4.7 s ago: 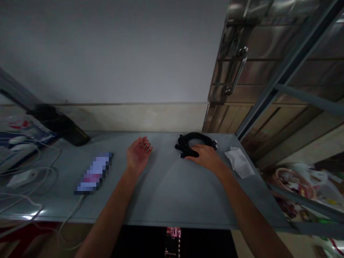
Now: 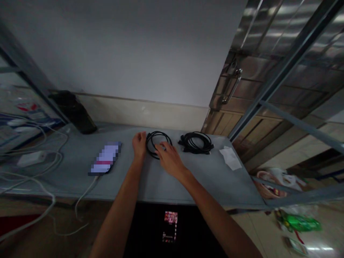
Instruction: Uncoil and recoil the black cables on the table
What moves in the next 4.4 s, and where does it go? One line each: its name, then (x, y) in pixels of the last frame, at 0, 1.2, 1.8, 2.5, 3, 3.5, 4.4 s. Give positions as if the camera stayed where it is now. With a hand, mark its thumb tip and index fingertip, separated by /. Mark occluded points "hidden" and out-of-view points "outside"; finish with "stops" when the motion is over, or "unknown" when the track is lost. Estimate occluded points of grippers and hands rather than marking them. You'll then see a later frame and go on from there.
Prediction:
black cable: (159, 144) (157, 145) (154, 147) stops
left hand: (144, 131)/(145, 134) (154, 157)/(157, 151) (154, 153)/(149, 146) (155, 157)/(152, 150) (152, 153)/(146, 155) (147, 148)/(145, 150) (145, 148)/(143, 151)
right hand: (157, 152)/(154, 146) (161, 152)/(162, 146) (159, 152)/(160, 145) (161, 154)/(162, 144) (186, 152)/(191, 142) (195, 151)/(196, 150) unknown

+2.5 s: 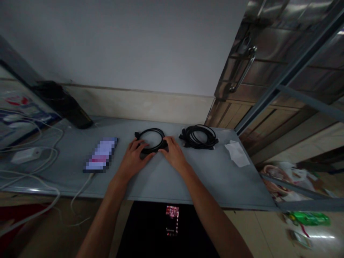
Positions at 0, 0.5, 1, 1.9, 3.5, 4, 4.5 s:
black cable: hidden hidden (199, 139) hidden (203, 210) (199, 205) (152, 214)
left hand: (153, 153)/(149, 146) (149, 149)/(143, 151) (143, 144)/(141, 146) (140, 145)/(139, 147) (84, 195)/(95, 186) (103, 195)/(113, 189) (146, 192)/(153, 191)
right hand: (160, 150)/(161, 139) (187, 147)/(192, 136) (197, 147)/(198, 145) unknown

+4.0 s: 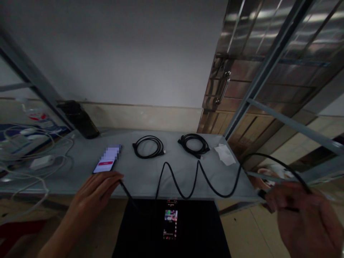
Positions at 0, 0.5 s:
black cable: (191, 192) (154, 196)
left hand: (116, 184)/(124, 179) (148, 183)/(154, 182)

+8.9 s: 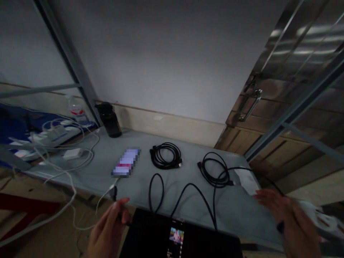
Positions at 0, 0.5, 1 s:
black cable: (192, 186) (204, 186) (178, 194)
left hand: (121, 204)/(127, 201) (106, 204)/(111, 200) (146, 195)/(154, 189)

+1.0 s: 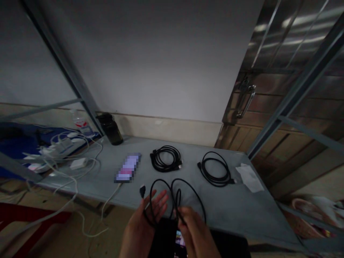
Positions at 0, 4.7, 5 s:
black cable: (176, 195) (167, 160) (167, 160)
black cable: (216, 169) (199, 205) (214, 206)
left hand: (145, 198)/(154, 192) (197, 215)/(197, 206) (167, 198)/(170, 187)
right hand: (184, 228)/(175, 216) (191, 238)/(189, 215) (230, 221)/(218, 217)

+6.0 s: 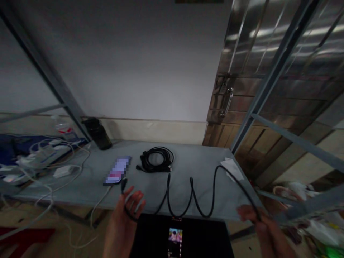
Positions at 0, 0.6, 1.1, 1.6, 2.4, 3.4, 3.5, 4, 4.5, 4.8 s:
black cable: (191, 192) (173, 187) (165, 145) (160, 159) (195, 159) stops
left hand: (123, 193)/(130, 189) (150, 189)/(155, 189) (148, 190)/(152, 183) (150, 181)/(145, 173) (190, 165)/(193, 162) (159, 146)/(165, 151) stops

